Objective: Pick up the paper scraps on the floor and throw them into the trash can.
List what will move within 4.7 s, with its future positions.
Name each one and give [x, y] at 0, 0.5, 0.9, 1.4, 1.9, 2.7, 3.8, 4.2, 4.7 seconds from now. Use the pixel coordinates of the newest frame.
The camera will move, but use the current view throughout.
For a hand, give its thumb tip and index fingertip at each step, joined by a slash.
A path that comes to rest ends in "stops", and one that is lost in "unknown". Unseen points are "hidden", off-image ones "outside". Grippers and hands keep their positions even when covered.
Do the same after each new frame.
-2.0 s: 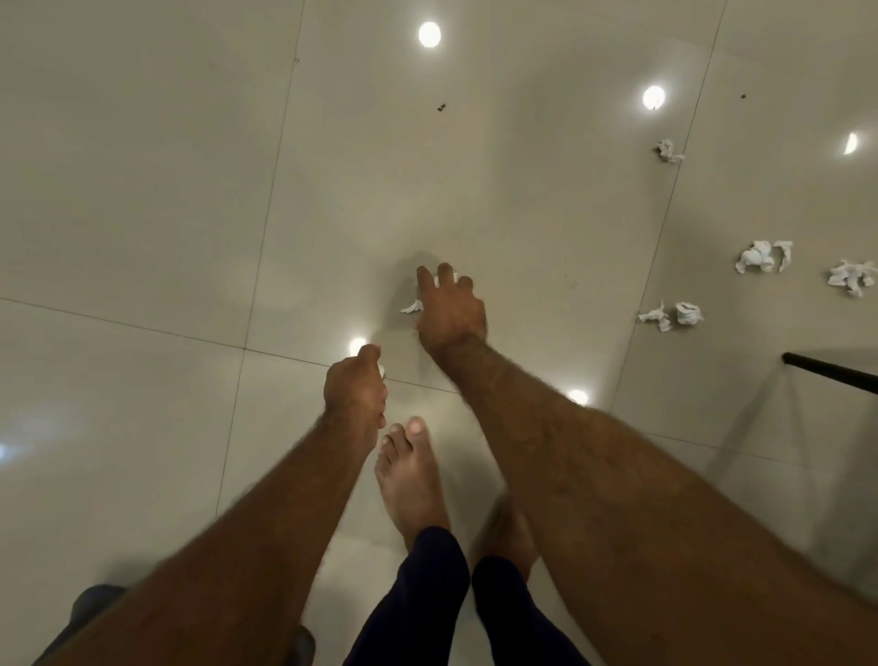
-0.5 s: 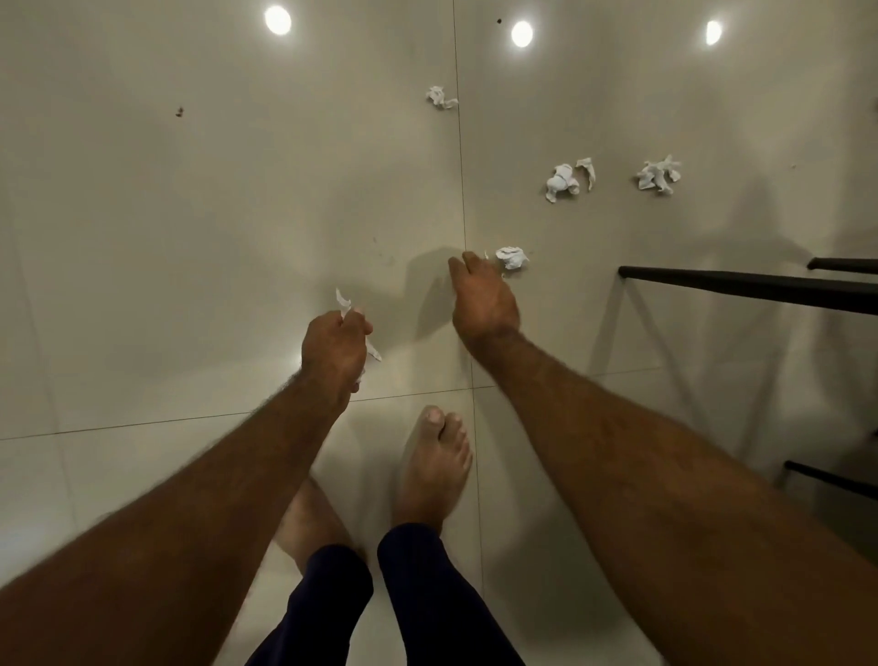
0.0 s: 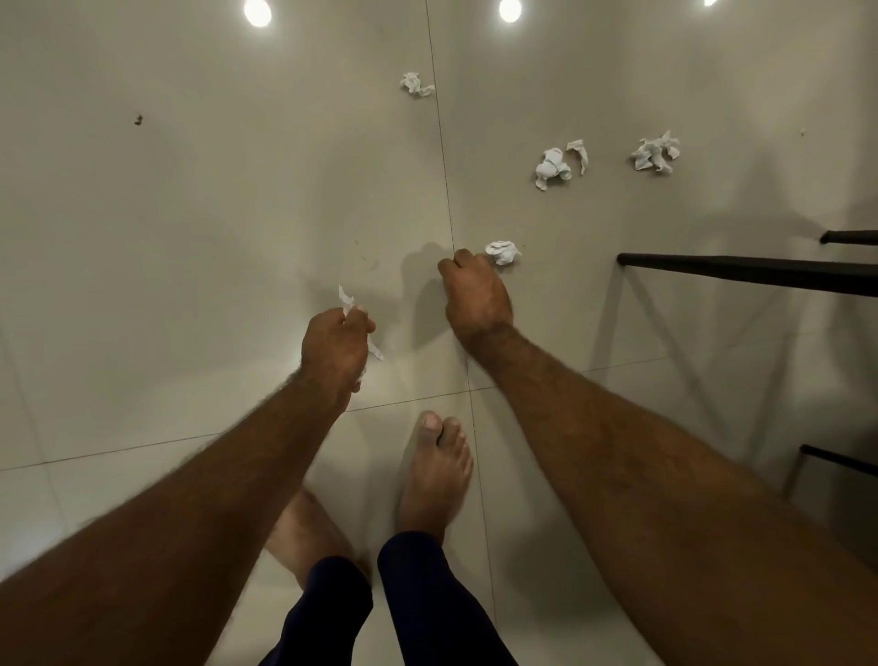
bunch of white paper scraps: [361, 342] [383, 316] [415, 300] [443, 219] [392, 126] [370, 106] [435, 137] [452, 138] [462, 135]
pointed white paper scrap: [350, 306] [373, 280] [389, 246] hidden hidden hidden hidden hidden hidden
small white paper ball: [502, 253] [468, 252] [434, 252] hidden hidden hidden hidden hidden hidden
left hand: [358, 306]/[372, 328] [379, 285]/[392, 307] [416, 272]/[424, 268] [443, 161]/[456, 175] [405, 66]/[400, 89] [383, 77]/[375, 94] [446, 110]/[439, 115] [466, 108]/[455, 128] [474, 110]/[467, 122]
right hand: [474, 297]/[452, 278] [514, 271]/[493, 245] [438, 259]/[450, 230] [446, 173]/[464, 148] [451, 113]/[448, 101] [421, 108]/[405, 96] [578, 169]/[570, 143] [587, 168]/[574, 141] [628, 152]/[623, 115]

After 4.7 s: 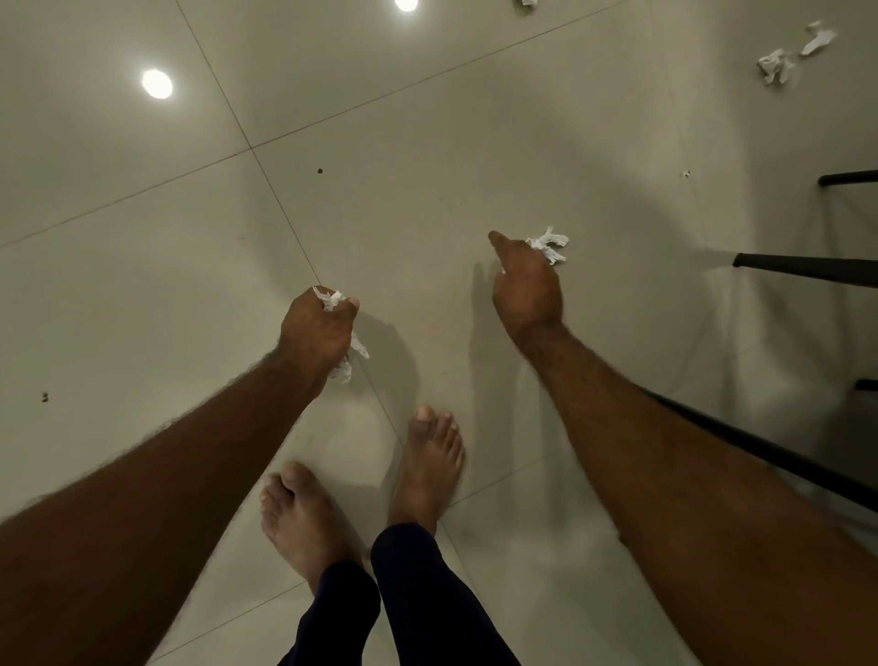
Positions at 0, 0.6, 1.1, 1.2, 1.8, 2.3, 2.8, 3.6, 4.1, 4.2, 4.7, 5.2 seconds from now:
bunch of white paper scraps: [342, 332] [357, 328] [347, 307] [332, 286] [342, 52] outside outside outside outside outside outside outside
jagged crumpled paper scrap: [549, 246] [519, 255] [378, 283] [360, 269] hidden hidden hidden hidden hidden hidden hidden hidden
large two-lobed paper scrap: [528, 3] [528, 3] [528, 3] [528, 3] [528, 3] [528, 3] [528, 3] [497, 1] outside outside outside hidden
left hand: [347, 302]/[342, 321] [361, 295]/[359, 315] [330, 247]/[348, 266] [305, 218]/[336, 252] outside/[395, 19] outside outside outside outside outside outside outside
right hand: [511, 275]/[497, 237] [524, 259]/[521, 243] [355, 287]/[378, 222] [338, 272]/[362, 200] outside outside outside outside outside outside outside [700, 174]/[713, 168]

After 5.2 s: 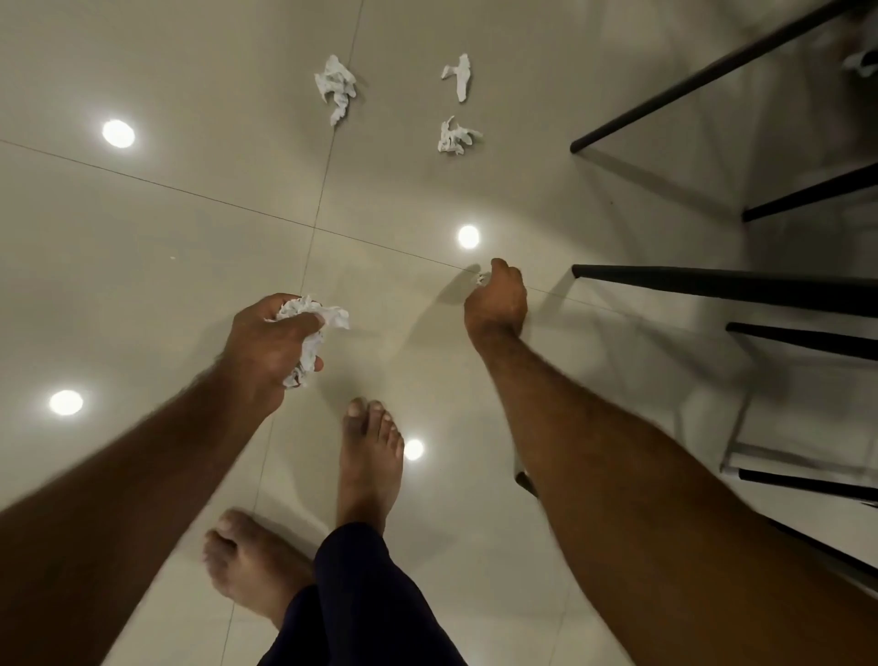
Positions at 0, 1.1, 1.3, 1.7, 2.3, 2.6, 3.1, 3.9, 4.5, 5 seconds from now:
bunch of white paper scraps: [307, 336] [343, 239] [341, 161] [323, 37] [378, 66] [355, 75] [340, 70] [285, 55] [236, 67] [316, 33]
tapered crumpled paper scrap: [335, 87] [335, 87] [335, 87] [335, 87] [335, 87] [335, 87] [335, 87] [335, 87] [307, 77] [380, 84]
ragged crumpled paper scrap: [456, 136] [456, 136] [456, 136] [456, 136] [459, 135] [446, 142] [489, 117] hidden hidden hidden
forked white paper scrap: [460, 76] [460, 76] [460, 76] [460, 76] [460, 76] [460, 76] [460, 76] [407, 62] hidden hidden
left hand: [325, 317]/[325, 317] [356, 148]/[365, 204] [381, 54]/[353, 124] [381, 12]/[359, 12] [421, 37]/[399, 66] [391, 61]/[374, 74] [379, 52]/[367, 59] [317, 36]/[304, 34] [270, 49]/[257, 46] [364, 9]/[350, 21]
right hand: [488, 296]/[491, 272] [366, 209]/[390, 166] [368, 134]/[403, 101] [396, 34]/outside [461, 115]/[494, 115] [447, 130]/[477, 117] [493, 101]/[496, 83] [413, 82]/[393, 57] [328, 95]/[323, 57] [394, 87]/[396, 54]

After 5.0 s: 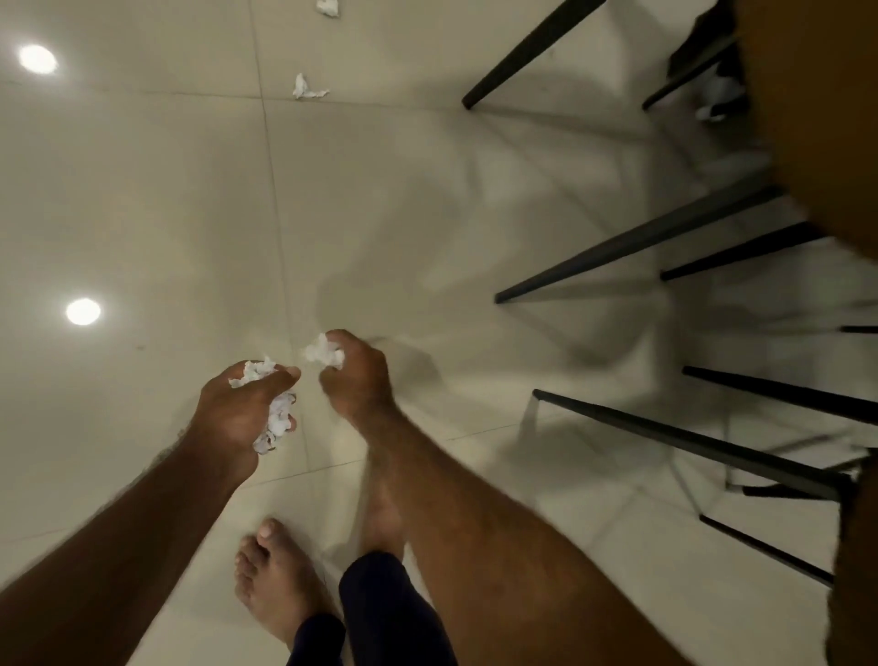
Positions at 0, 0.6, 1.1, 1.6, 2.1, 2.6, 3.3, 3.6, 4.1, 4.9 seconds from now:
bunch of white paper scraps: [270, 405] [389, 366] [324, 282] [265, 79] [231, 33] [219, 71] [203, 64] [211, 67] [234, 41] outside
tapered crumpled paper scrap: [324, 352] [387, 319] [320, 255] [269, 110] [253, 46] [253, 46] hidden hidden hidden hidden
elongated crumpled paper scrap: [328, 7] [328, 7] [328, 7] [328, 7] [328, 7] [328, 7] [328, 7] [328, 7] outside outside
left hand: [299, 370]/[290, 371] [414, 330]/[414, 343] [344, 243]/[355, 251] [280, 70]/[282, 63] [242, 21]/[239, 18] [231, 61]/[226, 68] [212, 51]/[208, 55] [218, 51]/[216, 57] [241, 31]/[238, 27] outside
right hand: [339, 377]/[330, 342] [420, 355]/[421, 296] [350, 255]/[360, 211] [264, 54]/[281, 26] [311, 64]/[300, 53] [295, 89]/[296, 64] [268, 98]/[242, 66] [294, 73]/[274, 71] [325, 1]/outside outside

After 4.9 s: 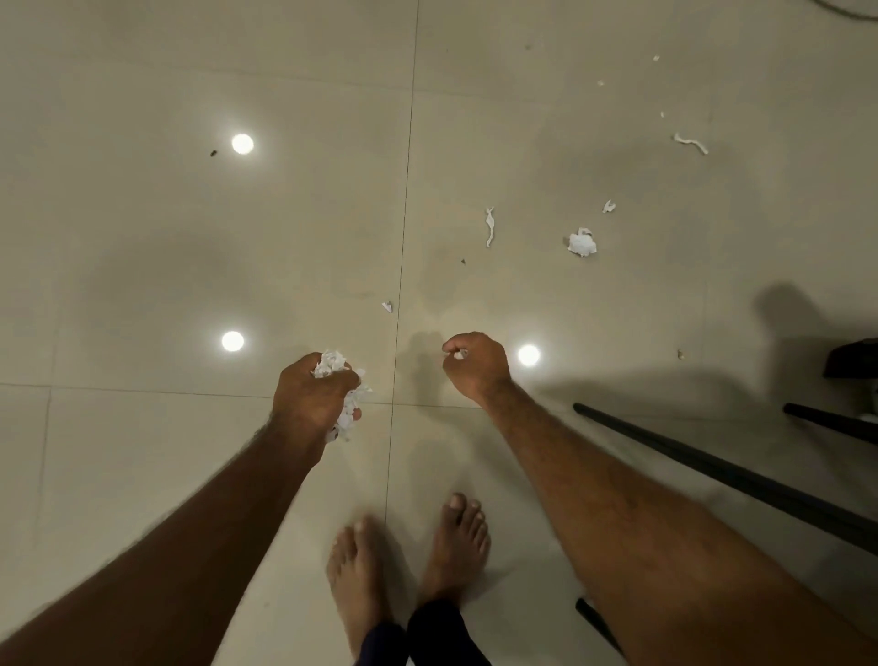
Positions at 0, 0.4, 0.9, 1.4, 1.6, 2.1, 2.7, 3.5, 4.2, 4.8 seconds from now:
bunch of white paper scraps: [343, 394] [335, 336] [322, 324] [345, 298] [372, 280] [407, 261] [448, 243] [497, 242] [527, 228] [558, 215]
tiny white paper bit: [387, 305] [387, 305] [389, 300] [414, 294] hidden hidden hidden hidden hidden hidden
thin twisted paper strip: [490, 225] [490, 225] [490, 225] [490, 225] [490, 225] [481, 226] [552, 223] hidden hidden hidden
round white paper wad: [582, 243] [582, 243] [582, 243] [582, 243] [582, 243] [582, 243] [577, 240] [570, 237] [553, 230] hidden
left hand: [357, 374]/[350, 377] [351, 320]/[345, 322] [334, 314]/[327, 318] [358, 288]/[354, 290] [387, 270]/[382, 273] [417, 253]/[413, 255] [456, 237]/[456, 236] [506, 234]/[506, 237] [544, 218]/[542, 215] [584, 199]/[579, 198]
right hand: [458, 361]/[442, 353] [438, 327]/[420, 309] [391, 301]/[386, 287] [420, 290]/[420, 273] [478, 257]/[476, 242] [489, 228]/[486, 211] [559, 225]/[556, 200] [576, 244]/[574, 220] [547, 228]/[548, 212] [599, 179]/[557, 196]

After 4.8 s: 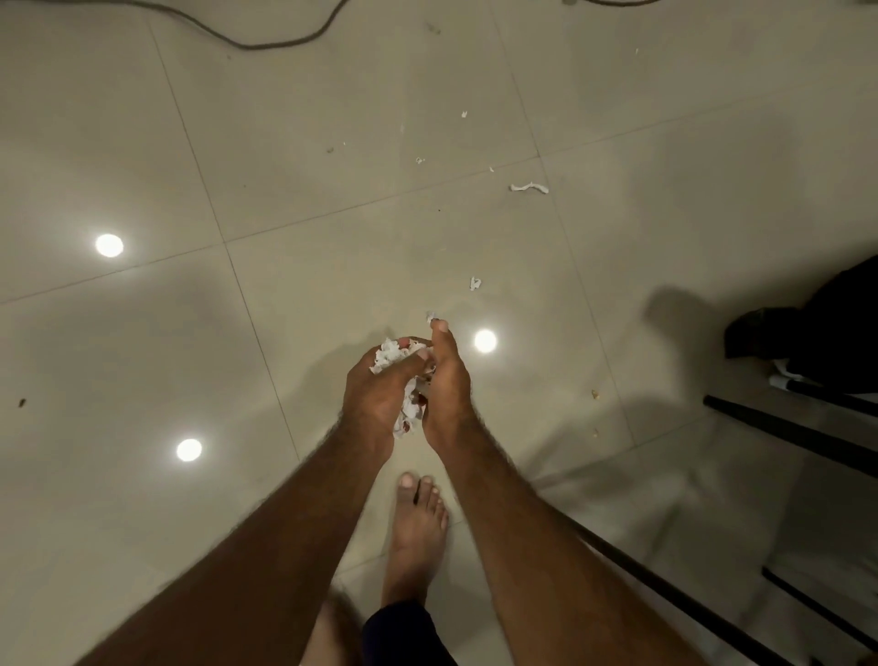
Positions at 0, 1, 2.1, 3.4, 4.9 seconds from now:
bunch of white paper scraps: [406, 382] [379, 294] [398, 264] [414, 231] [404, 175]
wavy paper strip: [528, 187] [528, 187] [528, 187] [498, 219] hidden
left hand: [425, 357]/[422, 351] [396, 284]/[385, 280] [414, 258]/[402, 258] [428, 219]/[416, 224] [418, 164]/[412, 162]
right hand: [434, 327]/[403, 344] [466, 299]/[468, 302] [440, 319]/[427, 304] [511, 229]/[497, 212] [501, 165]/[494, 159]

